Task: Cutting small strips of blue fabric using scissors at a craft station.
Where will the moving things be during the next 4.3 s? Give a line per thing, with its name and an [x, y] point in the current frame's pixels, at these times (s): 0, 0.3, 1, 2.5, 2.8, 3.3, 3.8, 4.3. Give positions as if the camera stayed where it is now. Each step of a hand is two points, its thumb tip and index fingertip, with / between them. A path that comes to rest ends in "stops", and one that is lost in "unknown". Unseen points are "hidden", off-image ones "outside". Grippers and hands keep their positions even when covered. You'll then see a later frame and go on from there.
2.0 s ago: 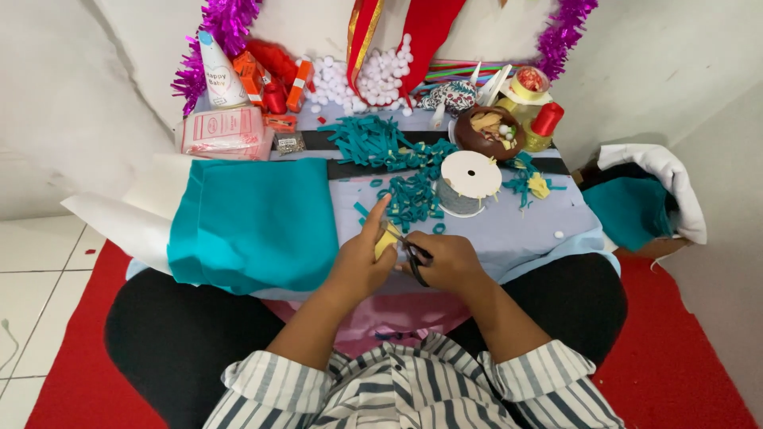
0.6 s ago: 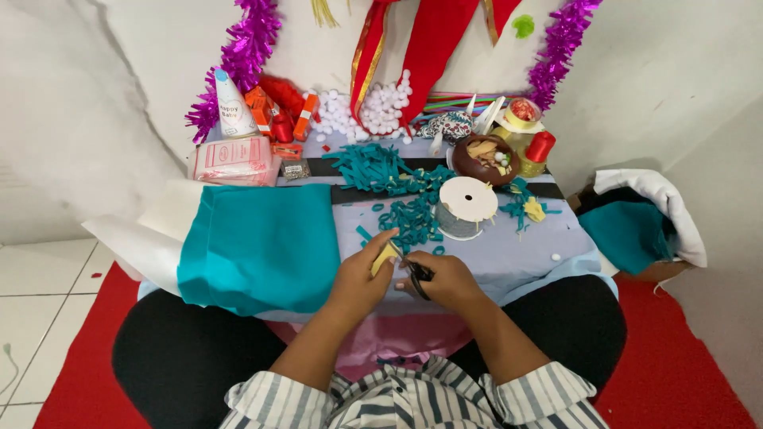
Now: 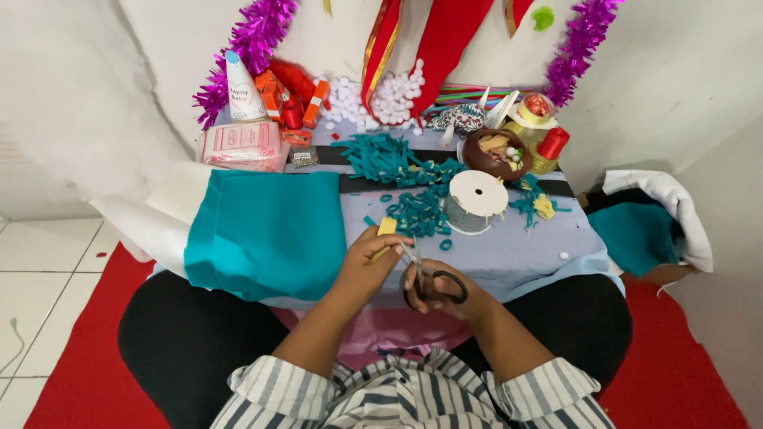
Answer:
black-handled scissors: [427, 276] [427, 277] [426, 279] [443, 254] [527, 217] [526, 213] stops
left hand: [401, 247]/[411, 239] [402, 249]/[410, 244] [395, 248]/[410, 248] [414, 256]/[412, 231] [404, 249]/[409, 233] stops
right hand: [434, 280]/[402, 286] [443, 274]/[409, 284] [443, 274]/[410, 289] [424, 260]/[429, 240] [497, 209]/[517, 201] [506, 207]/[524, 194] [503, 209]/[520, 196] [500, 209]/[518, 195]

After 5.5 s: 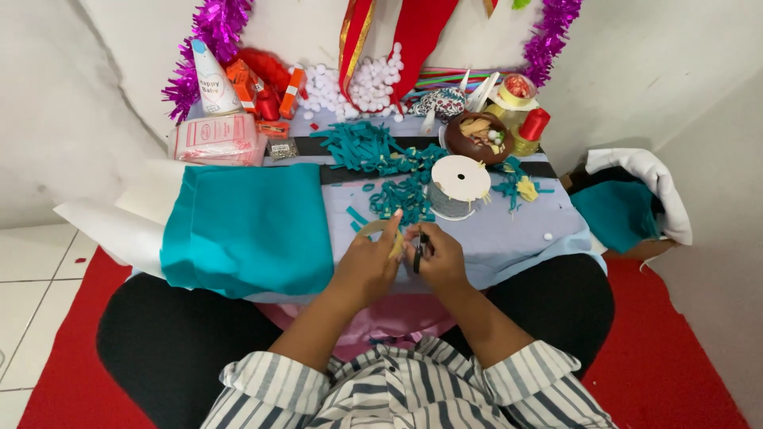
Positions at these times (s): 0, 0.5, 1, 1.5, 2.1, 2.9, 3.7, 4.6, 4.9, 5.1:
yellow tape roll: [383, 237] [376, 231] [365, 239] [369, 244] [368, 245] [364, 241] [361, 226] [375, 238] [380, 240] [381, 243]
black-handled scissors: [420, 249] [429, 248] [412, 253] [408, 256] [408, 257] [411, 250] [405, 266] [457, 222] [518, 187] [510, 185]
left hand: [398, 256]/[400, 212] [398, 252]/[402, 231] [379, 230]/[385, 227] [385, 237]/[386, 232] [384, 237]/[387, 235] [377, 229]/[377, 227] [377, 239]/[375, 216] [390, 247]/[386, 223] [389, 249]/[389, 226] [392, 251]/[390, 228]
right hand: [407, 245]/[413, 232] [413, 240]/[420, 236] [401, 258]/[405, 241] [393, 260]/[400, 245] [393, 263]/[399, 249] [395, 259]/[400, 238] [390, 280]/[390, 259] [430, 227]/[442, 211] [498, 179]/[514, 164] [490, 183]/[502, 167]

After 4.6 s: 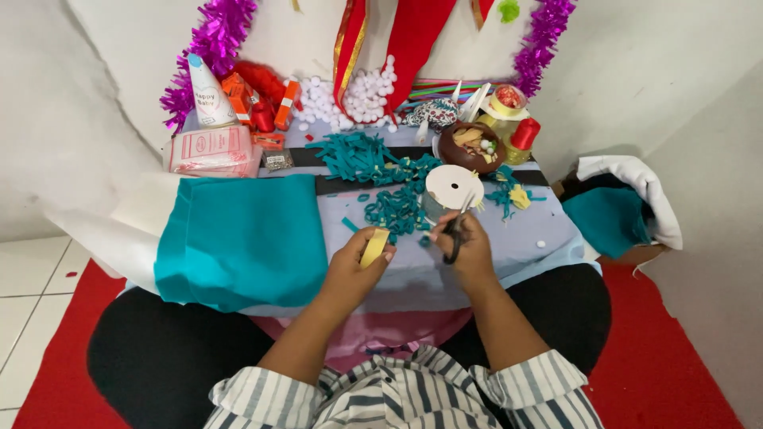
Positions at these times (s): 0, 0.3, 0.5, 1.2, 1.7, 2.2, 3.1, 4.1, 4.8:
black-handled scissors: [455, 230] [514, 195] [507, 193] [501, 198] [441, 252] [422, 267] [422, 263] [426, 253] [415, 257]
left hand: [390, 255]/[386, 231] [389, 257]/[388, 234] [392, 259]/[389, 236] [393, 263]/[390, 239] [391, 263]/[395, 242] [399, 277]/[406, 258] [392, 266]/[403, 245] [399, 268]/[403, 260] [381, 238]/[387, 229]
right hand: [428, 235]/[440, 219] [495, 187]/[510, 173] [486, 191]/[498, 175] [483, 197]/[493, 185] [419, 252]/[427, 235] [410, 251]/[412, 244] [409, 258]/[414, 252] [407, 254]/[413, 245] [394, 268]/[399, 247]

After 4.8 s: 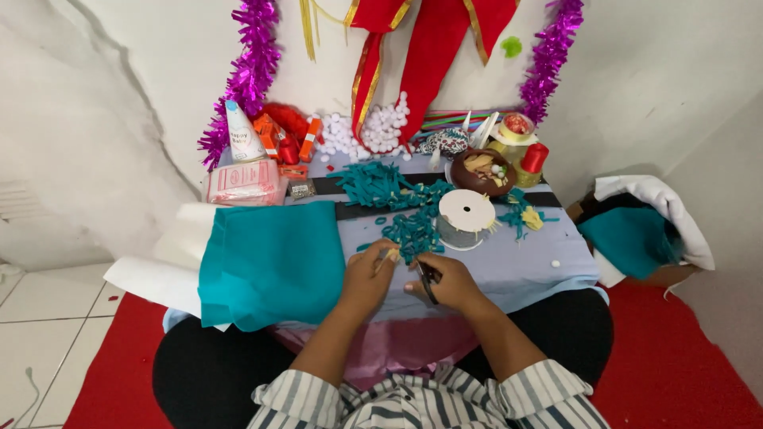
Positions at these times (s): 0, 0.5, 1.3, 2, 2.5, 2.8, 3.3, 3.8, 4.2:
left hand: [391, 258]/[398, 250] [393, 248]/[388, 227] [389, 252]/[389, 244] [395, 256]/[394, 267] [391, 255]/[394, 270] stops

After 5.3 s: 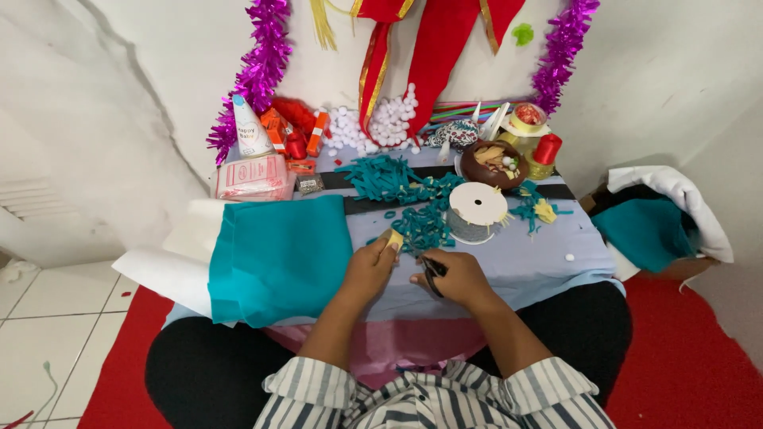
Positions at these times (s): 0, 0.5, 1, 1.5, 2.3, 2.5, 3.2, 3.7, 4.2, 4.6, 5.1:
yellow tape roll: [390, 243] [392, 245] [393, 244] [393, 245] [382, 239] [375, 238] [375, 238] [383, 244] stops
black-handled scissors: [430, 271] [427, 270] [427, 270] [425, 269] [430, 268] [428, 273] [419, 283] [450, 254] [513, 218] [529, 204] [527, 207]
left hand: [391, 243]/[395, 258] [399, 250]/[394, 268] [401, 252]/[394, 267] [399, 251]/[395, 265] [394, 246]/[391, 262] [399, 252]/[390, 227] [396, 250]/[391, 230] [403, 252]/[397, 237] [401, 255]/[397, 239] [400, 260]/[388, 248] [399, 259]/[388, 245]
right hand: [415, 277]/[418, 259] [411, 276]/[414, 257] [410, 278]/[414, 259] [410, 275]/[415, 255] [413, 276]/[414, 258] [411, 281]/[415, 260] [413, 287]/[411, 270] [426, 254]/[435, 237] [486, 217]/[499, 204] [503, 201]/[523, 186] [501, 204]/[521, 189]

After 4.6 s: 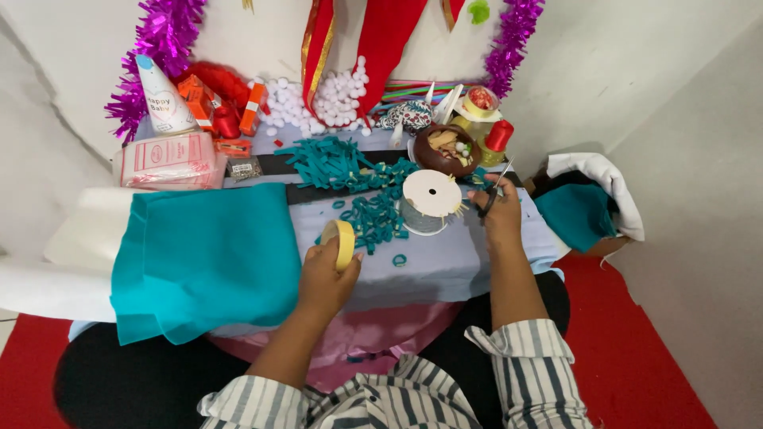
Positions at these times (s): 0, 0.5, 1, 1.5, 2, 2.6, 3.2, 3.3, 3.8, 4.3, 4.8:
yellow tape roll: [340, 244] [340, 243] [341, 243] [341, 244] [345, 237] [341, 237] [355, 238] [354, 236] [338, 252] [344, 254] [346, 255]
black-handled scissors: [491, 195] [489, 198] [487, 198] [483, 198] [489, 230] [377, 248] [391, 260] [390, 264] [393, 263] [381, 271] [382, 269]
left hand: [359, 256]/[346, 242] [359, 255]/[345, 240] [358, 256]/[346, 241] [360, 257]/[348, 243] [357, 251]/[355, 251] [363, 254]/[356, 258] [367, 256]/[364, 241] [367, 251]/[364, 226] [353, 240]/[355, 239] [359, 244]/[358, 241] [359, 247]/[358, 245]
right hand: [466, 192]/[485, 176] [463, 195]/[483, 180] [461, 197]/[484, 181] [458, 199]/[479, 183] [471, 220]/[485, 211] [362, 244]/[364, 227] [380, 245]/[382, 244] [378, 249]/[383, 250] [370, 266]/[382, 248] [365, 276]/[377, 268] [367, 276]/[372, 266]

